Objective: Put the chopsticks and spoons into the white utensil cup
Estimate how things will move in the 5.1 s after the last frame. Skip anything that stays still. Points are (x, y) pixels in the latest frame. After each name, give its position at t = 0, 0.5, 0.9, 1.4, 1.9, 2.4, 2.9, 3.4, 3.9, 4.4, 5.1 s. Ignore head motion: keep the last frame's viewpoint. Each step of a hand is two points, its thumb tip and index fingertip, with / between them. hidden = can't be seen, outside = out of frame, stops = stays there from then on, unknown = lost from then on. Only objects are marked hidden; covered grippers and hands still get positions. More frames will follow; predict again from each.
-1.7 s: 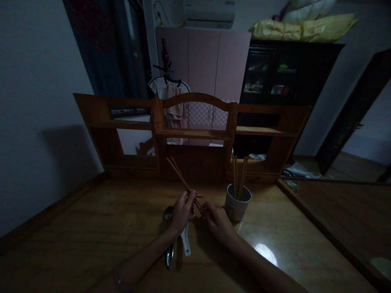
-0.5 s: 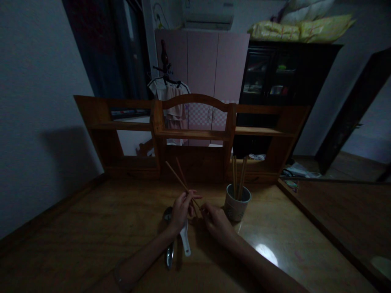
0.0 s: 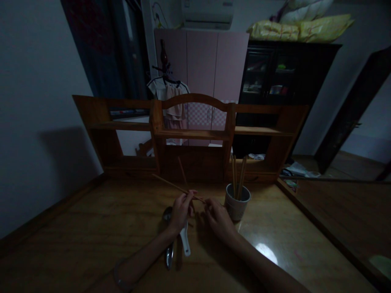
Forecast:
pair of dark wooden chopsticks: (184, 187) (185, 188) (185, 187) (185, 188) (186, 184) (198, 184) (205, 202) (208, 203) (209, 203) (215, 194) (253, 177)
left hand: (193, 193)/(196, 192) (193, 192)/(196, 191) (192, 191)/(196, 192) (193, 192)/(196, 192) (195, 195)/(198, 191) (200, 199)/(203, 202) (210, 213)/(216, 209) (211, 216)/(217, 213) (211, 215)/(219, 222) (214, 220)/(221, 214) (214, 224)/(215, 228)
right hand: (208, 210)/(204, 206) (207, 214)/(203, 206) (206, 213)/(202, 211) (210, 212)/(205, 201) (211, 203)/(208, 195) (210, 204)/(206, 194) (206, 189)/(207, 187) (209, 193)/(213, 192) (212, 194)/(208, 194) (222, 181)/(221, 180) (254, 168)/(254, 167)

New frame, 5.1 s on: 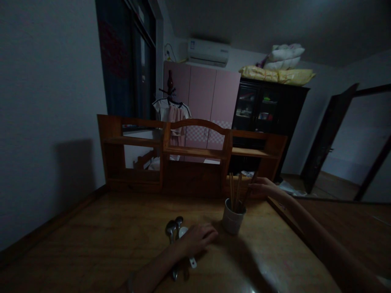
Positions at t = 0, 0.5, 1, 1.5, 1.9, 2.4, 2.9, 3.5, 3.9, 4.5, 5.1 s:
small metal spoon: (178, 227) (178, 227) (178, 227) (178, 227) (178, 227) (178, 227) (178, 227) (178, 227) (178, 227) (184, 231) (187, 225)
left hand: (216, 234)/(216, 239) (216, 234)/(217, 239) (215, 235)/(217, 240) (216, 236)/(216, 240) (216, 235)/(216, 241) (204, 215)/(205, 219) (184, 209)/(180, 207) (185, 214)/(181, 207) (183, 211)/(183, 208) (191, 202)/(190, 202) (192, 206)/(194, 198)
right hand: (248, 185)/(248, 184) (247, 186)/(248, 185) (247, 192)/(248, 192) (247, 195)/(249, 196) (245, 197)/(247, 200) (265, 194)/(263, 186) (202, 235)/(201, 237) (200, 241)/(195, 238) (201, 238)/(198, 237) (202, 236)/(199, 235) (203, 232)/(198, 229)

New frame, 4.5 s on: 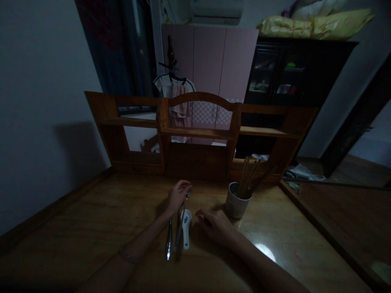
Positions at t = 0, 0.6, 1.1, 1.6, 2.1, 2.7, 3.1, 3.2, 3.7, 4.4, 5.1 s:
small metal spoon: (183, 214) (186, 209) (184, 208) (182, 210) (182, 210) (189, 211) (196, 210) (199, 206) (251, 159) (235, 175) (235, 179)
left hand: (191, 185)/(191, 185) (193, 189)/(195, 182) (191, 186)/(192, 181) (188, 183)/(189, 182) (188, 184)/(189, 182) (201, 194)/(198, 178) (210, 204)/(209, 189) (210, 205)/(209, 190) (184, 181)/(199, 191) (192, 185)/(198, 195) (193, 186)/(199, 196)
right hand: (201, 220)/(199, 219) (203, 216)/(198, 213) (203, 217)/(198, 213) (203, 216)/(198, 213) (203, 217)/(198, 214) (205, 208)/(203, 199) (212, 199)/(210, 190) (212, 198)/(208, 193) (277, 133)/(268, 134) (238, 160)/(235, 162) (238, 170)/(233, 171)

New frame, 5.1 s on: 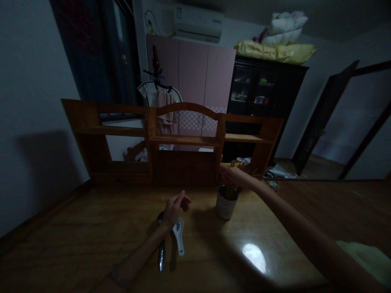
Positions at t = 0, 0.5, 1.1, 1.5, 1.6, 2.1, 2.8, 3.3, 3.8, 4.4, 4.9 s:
white ceramic spoon: (178, 233) (178, 233) (178, 233) (178, 233) (178, 233) (178, 233) (178, 233) (181, 236) (190, 222) (198, 206) (201, 197)
left hand: (185, 192)/(190, 202) (185, 193)/(190, 202) (187, 194)/(191, 202) (186, 194)/(190, 200) (183, 191)/(188, 196) (173, 197)/(170, 203) (175, 197)/(174, 199) (174, 197)/(175, 200) (183, 195)/(186, 197) (197, 218)/(198, 214) (195, 209)/(194, 205)
right hand: (225, 174)/(221, 175) (225, 174)/(221, 176) (226, 173)/(219, 170) (223, 176)/(220, 169) (220, 185)/(221, 182) (193, 217)/(191, 216) (181, 230)/(180, 220) (184, 234)/(181, 222) (192, 208)/(190, 207) (201, 202)/(198, 195) (205, 192)/(203, 192)

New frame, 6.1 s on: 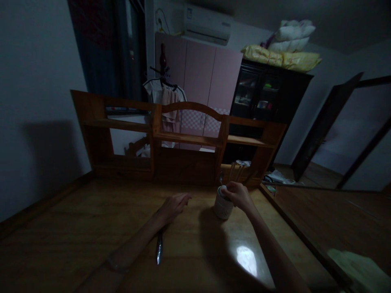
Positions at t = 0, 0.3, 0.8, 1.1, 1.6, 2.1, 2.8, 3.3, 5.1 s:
large metal spoon: (160, 240) (160, 240) (160, 240) (160, 240) (168, 235) (169, 236) (176, 224) (253, 168) (234, 193)
left hand: (185, 201)/(192, 200) (186, 202)/(191, 202) (172, 192)/(166, 197) (171, 196)/(164, 203) (182, 203)/(173, 204) (185, 204)/(176, 211) (189, 198)/(187, 204) stops
right hand: (223, 189)/(225, 192) (221, 191)/(223, 195) (221, 191)/(223, 193) (224, 181)/(225, 186) (189, 221)/(191, 223) (193, 216)/(190, 216) (189, 208)/(189, 213) (265, 169)/(262, 166) (237, 189)/(236, 190)

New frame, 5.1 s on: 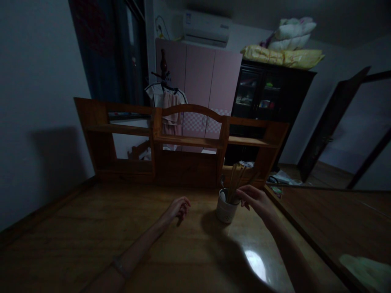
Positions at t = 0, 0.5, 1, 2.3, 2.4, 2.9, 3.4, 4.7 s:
pair of dark wooden chopsticks: (244, 188) (244, 188) (244, 188) (227, 178) (224, 177) (218, 178) stops
small metal spoon: (223, 182) (223, 182) (223, 182) (207, 178) (203, 177) (198, 179) (198, 179) (196, 183)
white ceramic spoon: (223, 196) (223, 196) (223, 196) (207, 190) (203, 189) (198, 191) (199, 192) (200, 193)
white utensil cup: (227, 207) (227, 207) (227, 207) (214, 201) (211, 200) (206, 201) (207, 201) (208, 199)
left hand: (188, 202)/(189, 205) (187, 203)/(189, 205) (187, 204)/(186, 207) (183, 191)/(184, 191) (184, 191)/(185, 190) (189, 195)/(192, 190) (193, 199)/(195, 190) (203, 217)/(197, 190)
right hand: (239, 192)/(238, 193) (254, 187)/(250, 189) (275, 204)/(270, 213) (210, 207)/(214, 191) (207, 206)/(211, 189) (202, 208)/(207, 192) (202, 209)/(207, 192) (205, 207)/(209, 193)

